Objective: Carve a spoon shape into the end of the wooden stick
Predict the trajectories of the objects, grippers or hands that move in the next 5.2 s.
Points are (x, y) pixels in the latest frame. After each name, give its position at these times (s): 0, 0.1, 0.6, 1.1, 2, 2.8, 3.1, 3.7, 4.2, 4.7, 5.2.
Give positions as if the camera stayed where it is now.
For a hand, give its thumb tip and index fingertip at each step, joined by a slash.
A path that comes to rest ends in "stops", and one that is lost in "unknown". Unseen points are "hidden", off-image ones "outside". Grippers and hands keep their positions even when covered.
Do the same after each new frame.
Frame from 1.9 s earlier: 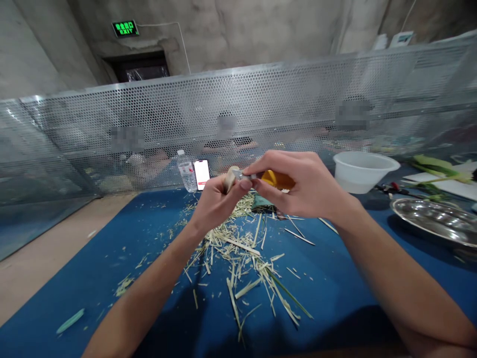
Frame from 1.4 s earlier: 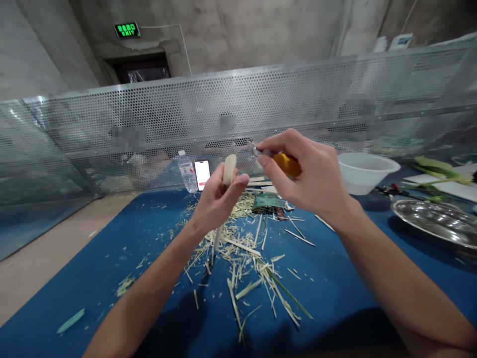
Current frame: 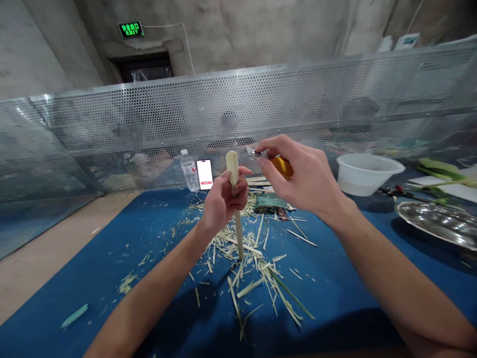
yellow utility knife: (277, 163) (276, 163) (275, 164) (276, 164) (275, 166) (271, 169) (271, 169) (269, 170) (268, 172) stops
left hand: (232, 169)/(251, 175) (232, 170)/(251, 174) (232, 173)/(250, 175) (233, 174)/(251, 174) (237, 181)/(255, 183) (234, 180)/(250, 182) (234, 180)/(250, 183) (233, 178)/(247, 182) (232, 176)/(246, 181) (239, 174)/(243, 178) (242, 174)/(240, 185)
right hand: (262, 162)/(256, 153) (262, 161)/(255, 152) (259, 164)/(254, 155) (261, 163)/(255, 155) (261, 164)/(255, 154) (257, 168)/(252, 161) (256, 169)/(252, 163) (255, 170)/(250, 164) (254, 173)/(249, 165) stops

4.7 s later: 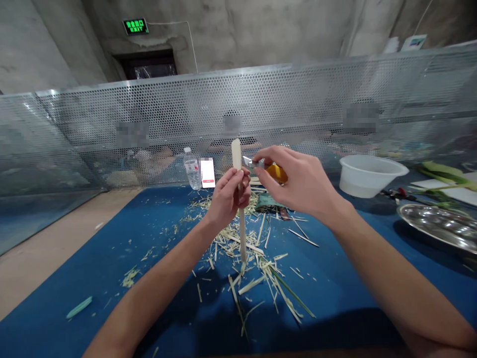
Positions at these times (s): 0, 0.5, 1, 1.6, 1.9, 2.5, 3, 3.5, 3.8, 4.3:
flat wooden stick: (241, 207) (241, 211) (239, 207) (237, 249) (236, 245) (231, 243) stops
yellow utility knife: (272, 170) (271, 170) (267, 175) (251, 214) (251, 212) (245, 211) (248, 214) stops
left hand: (244, 171)/(249, 176) (247, 171)/(245, 182) (248, 171)/(248, 180) (247, 213)/(246, 218) (247, 212)/(245, 217) (240, 205)/(240, 210) (242, 209)/(242, 213) (248, 217)/(243, 214) (248, 211)/(242, 214) (246, 209)/(240, 214)
right hand: (258, 170)/(254, 163) (258, 171)/(253, 165) (255, 175)/(252, 170) (249, 217)/(243, 207) (250, 216)/(247, 203) (247, 215)/(243, 208) (247, 215)/(243, 211) (247, 216)/(245, 211) stops

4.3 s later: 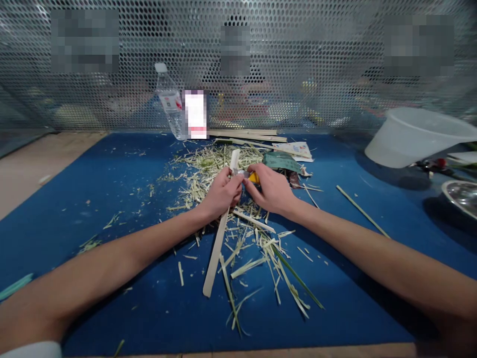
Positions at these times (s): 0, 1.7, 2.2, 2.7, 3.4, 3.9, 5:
flat wooden stick: (221, 224) (226, 232) (226, 236) (225, 236) (228, 225) (228, 226) (217, 233)
yellow utility knife: (252, 177) (255, 185) (254, 187) (254, 188) (257, 186) (260, 187) (254, 186)
left hand: (247, 173)/(237, 179) (212, 109)/(185, 91) (213, 103)/(199, 99) (212, 103)/(199, 95) (233, 156)/(233, 155) (251, 178)/(252, 185) (241, 181)/(237, 188)
right hand: (245, 182)/(246, 174) (255, 189)/(244, 170) (255, 191)/(242, 172) (256, 192)/(242, 172) (257, 189)/(244, 166) (255, 190)/(243, 167) (246, 189)/(247, 182)

